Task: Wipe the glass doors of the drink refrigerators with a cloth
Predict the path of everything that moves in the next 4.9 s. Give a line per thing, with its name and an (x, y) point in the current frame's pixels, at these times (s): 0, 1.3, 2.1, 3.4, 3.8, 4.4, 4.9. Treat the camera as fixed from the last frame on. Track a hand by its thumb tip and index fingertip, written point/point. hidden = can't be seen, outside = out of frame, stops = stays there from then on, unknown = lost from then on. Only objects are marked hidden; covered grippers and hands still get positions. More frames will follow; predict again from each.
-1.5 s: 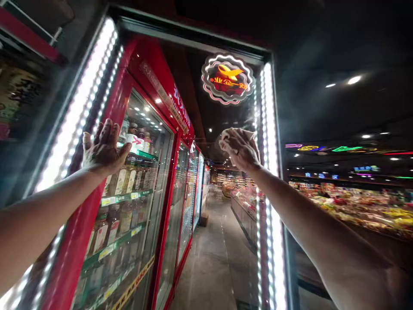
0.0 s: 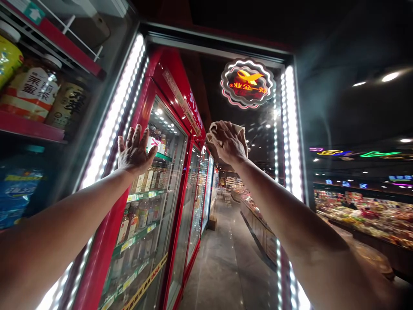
beige cleaning cloth: (227, 137) (185, 123) (161, 119) hidden (206, 121) (223, 128) (253, 128)
left hand: (157, 146)/(148, 128) (148, 144)/(148, 130) (142, 144)/(124, 118) (142, 140)/(133, 123) (154, 136)/(137, 120) (156, 132)/(145, 116) (156, 133)/(145, 117)
right hand: (211, 139)/(208, 129) (168, 127)/(165, 112) (143, 123)/(141, 109) unknown

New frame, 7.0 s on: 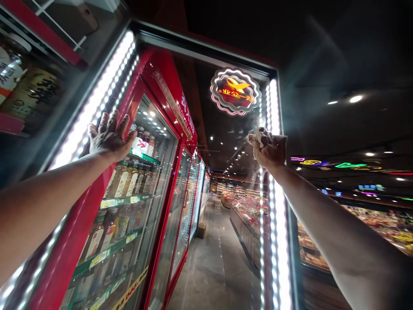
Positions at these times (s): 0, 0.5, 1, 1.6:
beige cleaning cloth: hidden hidden (257, 129) (236, 123)

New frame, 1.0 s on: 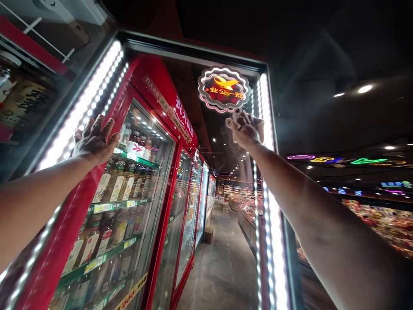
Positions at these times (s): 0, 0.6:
beige cleaning cloth: (247, 126) (224, 120)
right hand: (231, 122)/(231, 112) (209, 116)/(209, 107)

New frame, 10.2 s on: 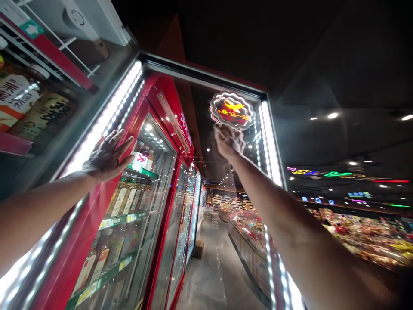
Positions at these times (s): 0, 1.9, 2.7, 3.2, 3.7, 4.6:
beige cleaning cloth: (230, 137) hidden (176, 140) (257, 143) (215, 143) (124, 144)
left hand: (132, 153)/(133, 138) (142, 161)/(121, 124) (136, 170)/(126, 145) (130, 174)/(119, 146) (129, 180)/(121, 151) (131, 188)/(111, 151)

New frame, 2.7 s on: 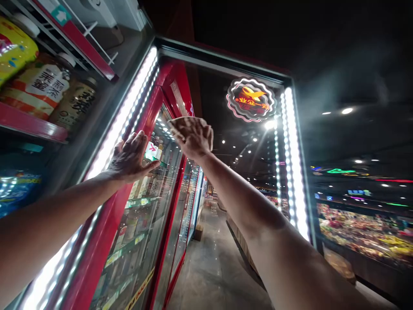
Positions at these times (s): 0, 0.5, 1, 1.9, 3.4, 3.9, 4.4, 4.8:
beige cleaning cloth: (192, 132) (270, 138) (230, 137) (145, 134) (296, 167) (231, 157) (170, 148) (148, 144)
left hand: (157, 159)/(147, 136) (152, 163)/(140, 136) (151, 168)/(142, 141) (153, 176)/(135, 141) (149, 192)/(132, 160) (150, 194)/(140, 164) (152, 195)/(139, 165) (152, 194)/(136, 162)
right hand: (178, 131)/(181, 119) (259, 133)/(261, 121) unknown

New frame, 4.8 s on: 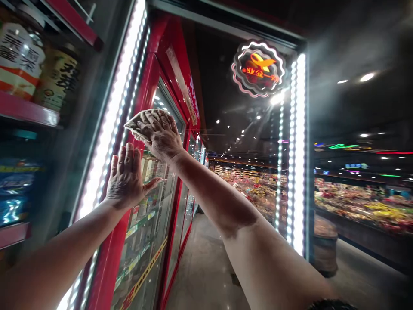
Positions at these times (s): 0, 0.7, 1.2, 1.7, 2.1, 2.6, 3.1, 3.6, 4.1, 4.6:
beige cleaning cloth: (150, 125) (261, 143) (301, 155) (284, 154) (236, 148) (151, 135) (161, 140) (230, 153) (301, 180) (282, 187)
left hand: (160, 176)/(139, 145) (160, 180)/(142, 147) (165, 179)/(144, 143) (159, 177)/(142, 148) (159, 177)/(141, 148) (158, 177)/(135, 150) (157, 177)/(141, 148) (157, 177)/(141, 148) (159, 180)/(147, 148) (156, 179)/(142, 149)
right hand: (145, 137)/(139, 120) (249, 146)/(247, 134) (287, 158)/(289, 148) (274, 153)/(274, 143) (226, 150)/(227, 139) (148, 149)/(137, 134) (156, 157)/(144, 146) (221, 168)/(216, 150) (289, 185)/(288, 169) (269, 193)/(263, 178)

